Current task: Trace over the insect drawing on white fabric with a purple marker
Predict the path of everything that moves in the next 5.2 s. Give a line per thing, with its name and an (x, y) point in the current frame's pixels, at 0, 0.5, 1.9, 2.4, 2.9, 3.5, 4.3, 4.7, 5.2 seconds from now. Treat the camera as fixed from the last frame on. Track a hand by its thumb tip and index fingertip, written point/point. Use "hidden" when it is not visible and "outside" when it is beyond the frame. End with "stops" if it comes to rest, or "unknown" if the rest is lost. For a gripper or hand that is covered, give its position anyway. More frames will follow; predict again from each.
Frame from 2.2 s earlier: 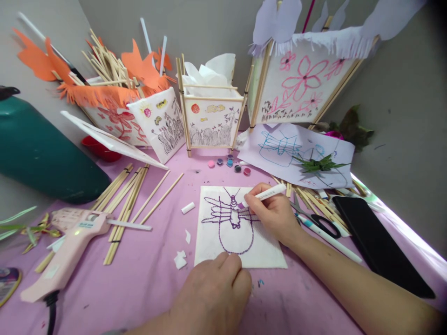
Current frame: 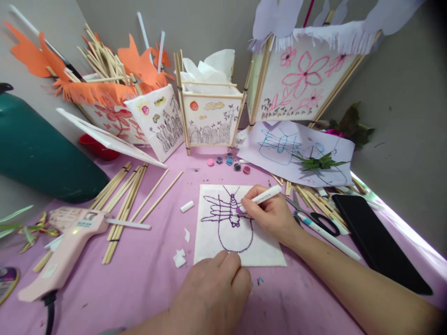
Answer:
white marker with purple tip: (258, 200) (261, 198) (258, 201) (261, 200) (263, 198) (269, 192) (284, 184) (288, 183) (301, 181)
left hand: (233, 281)/(238, 289) (233, 281)/(239, 288) (233, 283)/(239, 290) (232, 282)/(239, 289) (233, 282)/(240, 289) (234, 282)/(239, 289) (209, 219)/(212, 210) (203, 202)/(200, 193) (191, 191)/(186, 181)
right hand: (243, 201)/(247, 208) (248, 198)/(255, 207) (244, 202)/(250, 211) (247, 202)/(253, 210) (248, 199)/(255, 208) (254, 189)/(259, 198) (272, 177)/(268, 181) (280, 173)/(271, 180) (298, 171)/(287, 174)

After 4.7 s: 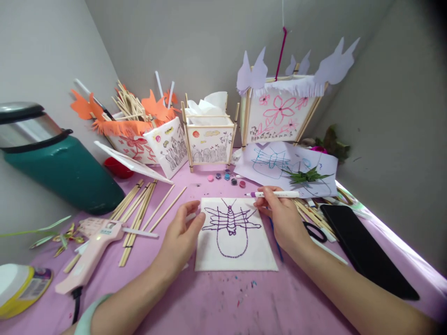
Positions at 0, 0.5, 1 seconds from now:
white marker with purple tip: (272, 195) (281, 192) (278, 194)
left hand: (203, 211)/(201, 205) (193, 202)/(190, 195) (198, 205)/(195, 195)
right hand: (265, 187)/(260, 192) (277, 184)/(270, 187) (269, 190)/(265, 182)

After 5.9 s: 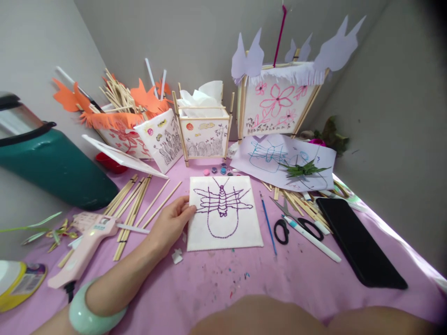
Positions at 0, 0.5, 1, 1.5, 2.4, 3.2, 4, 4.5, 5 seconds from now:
white marker with purple tip: hidden (205, 267) (253, 202) (255, 204) (253, 205) (255, 204) (259, 223) (239, 220) (242, 217)
white fabric panel with purple insect drawing: (223, 211) (217, 198) (214, 200) (215, 200) (215, 204) stops
left hand: (200, 206)/(201, 198) (193, 199)/(196, 190) (189, 197)/(194, 191) (193, 218)/(194, 184) (191, 219)/(188, 182) (192, 222)/(195, 183) (189, 224)/(199, 189) stops

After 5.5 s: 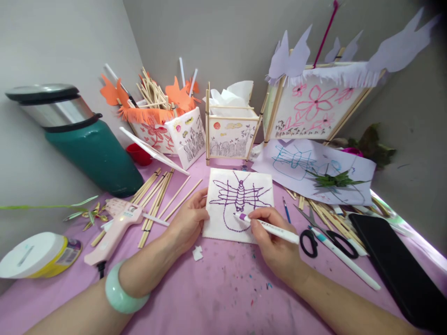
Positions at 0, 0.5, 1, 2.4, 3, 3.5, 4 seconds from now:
white marker with purple tip: (267, 227) (270, 219) (276, 215) (276, 213) (275, 210) (280, 210) (281, 202)
white fabric panel with purple insect drawing: (240, 205) (239, 206) (239, 206) (240, 206) (239, 206) (240, 206) (233, 190)
left hand: (212, 221)/(219, 187) (210, 224)/(219, 190) (212, 224)/(220, 190) (214, 223)/(212, 181) (214, 223)/(212, 180) (214, 224)/(220, 183) (207, 212)/(208, 172)
right hand: (254, 221)/(250, 222) (258, 212)/(255, 212) (263, 206)/(261, 211) (265, 205)/(264, 214) (264, 207)/(260, 200) (269, 206)/(264, 195) (268, 197)/(271, 186)

